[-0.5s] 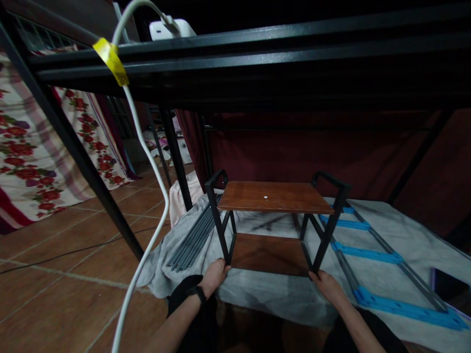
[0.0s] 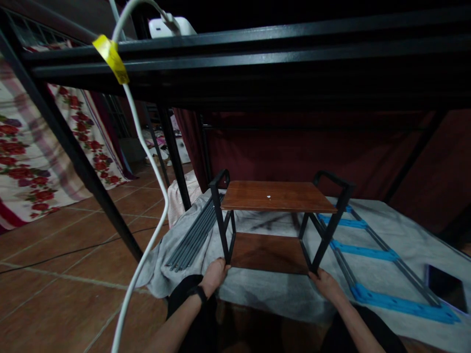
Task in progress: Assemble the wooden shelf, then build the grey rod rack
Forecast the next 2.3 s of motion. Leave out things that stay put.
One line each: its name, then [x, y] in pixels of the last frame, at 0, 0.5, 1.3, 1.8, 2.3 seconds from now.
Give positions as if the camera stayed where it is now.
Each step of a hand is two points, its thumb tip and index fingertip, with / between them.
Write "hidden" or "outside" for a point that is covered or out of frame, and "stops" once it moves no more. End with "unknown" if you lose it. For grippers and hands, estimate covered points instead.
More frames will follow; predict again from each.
right hand: [312, 274]/[311, 273] [324, 269]/[319, 259] [351, 207]/[342, 204] [350, 211]/[345, 207] [354, 208]/[350, 208]

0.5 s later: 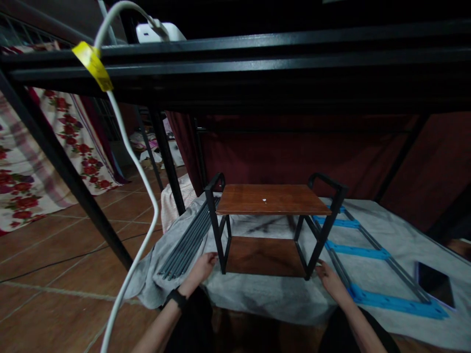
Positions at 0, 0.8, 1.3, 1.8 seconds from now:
right hand: [320, 271]/[315, 261] [343, 210]/[335, 206] [343, 213]/[338, 209] [346, 211]/[342, 210]

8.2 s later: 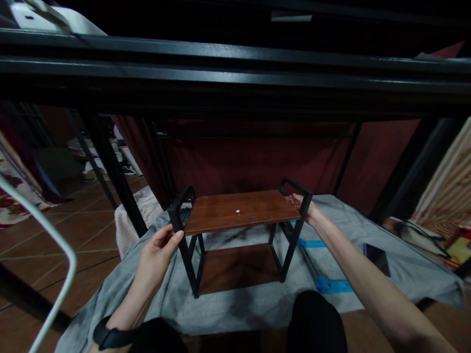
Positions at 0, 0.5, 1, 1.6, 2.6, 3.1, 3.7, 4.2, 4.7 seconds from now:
left hand: [185, 232]/[182, 226] [176, 230]/[178, 225] [186, 199]/[185, 202] [190, 199]/[187, 202] [192, 197]/[188, 202] [194, 198]/[191, 203] [191, 198]/[189, 203] stops
right hand: [289, 193]/[290, 199] [308, 211]/[308, 217] [304, 214]/[304, 221] [303, 214]/[303, 222] [306, 212]/[305, 220] [308, 215]/[307, 223] [305, 217]/[304, 223] [303, 216]/[306, 227] [306, 218]/[305, 222]

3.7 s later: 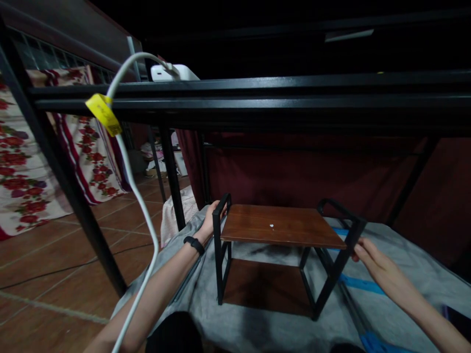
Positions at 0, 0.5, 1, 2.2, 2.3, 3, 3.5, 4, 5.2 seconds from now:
left hand: [230, 204]/[227, 208] [229, 204]/[226, 210] [229, 205]/[227, 210] [228, 205]/[226, 207] [228, 205]/[226, 206] [228, 210]/[225, 205] [204, 226]/[210, 223] [214, 240]/[211, 228] [215, 245]/[202, 224]
right hand: [354, 248]/[352, 253] [352, 245]/[354, 259] [356, 248]/[353, 253] [354, 247]/[347, 253] [356, 248]/[344, 245] [348, 259]/[347, 238] [342, 259]/[339, 243] [336, 269]/[330, 258] [325, 287]/[329, 264]

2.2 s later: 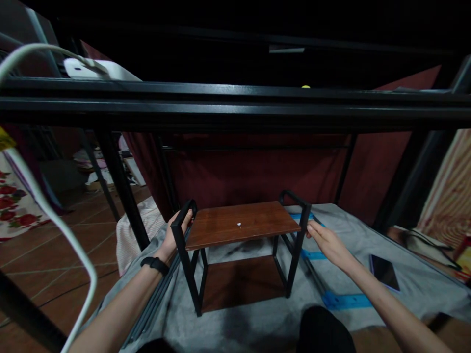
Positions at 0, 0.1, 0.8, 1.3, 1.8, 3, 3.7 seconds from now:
left hand: [195, 212]/[193, 215] [195, 212]/[193, 214] [196, 217]/[193, 213] [167, 240]/[175, 235] [181, 253]/[177, 241] [182, 258]/[166, 239] [178, 304]/[170, 298]
right hand: [308, 229]/[304, 235] [309, 229]/[301, 228] [305, 240]/[304, 222] [301, 241]/[299, 228] [298, 251]/[293, 242] [291, 269]/[294, 247] [300, 285]/[303, 267]

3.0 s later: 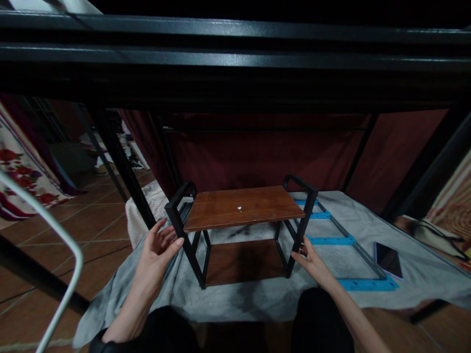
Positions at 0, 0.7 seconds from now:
left hand: [181, 239]/[165, 219] [182, 279]/[174, 273]
right hand: [293, 252]/[296, 232] [300, 267]/[303, 251]

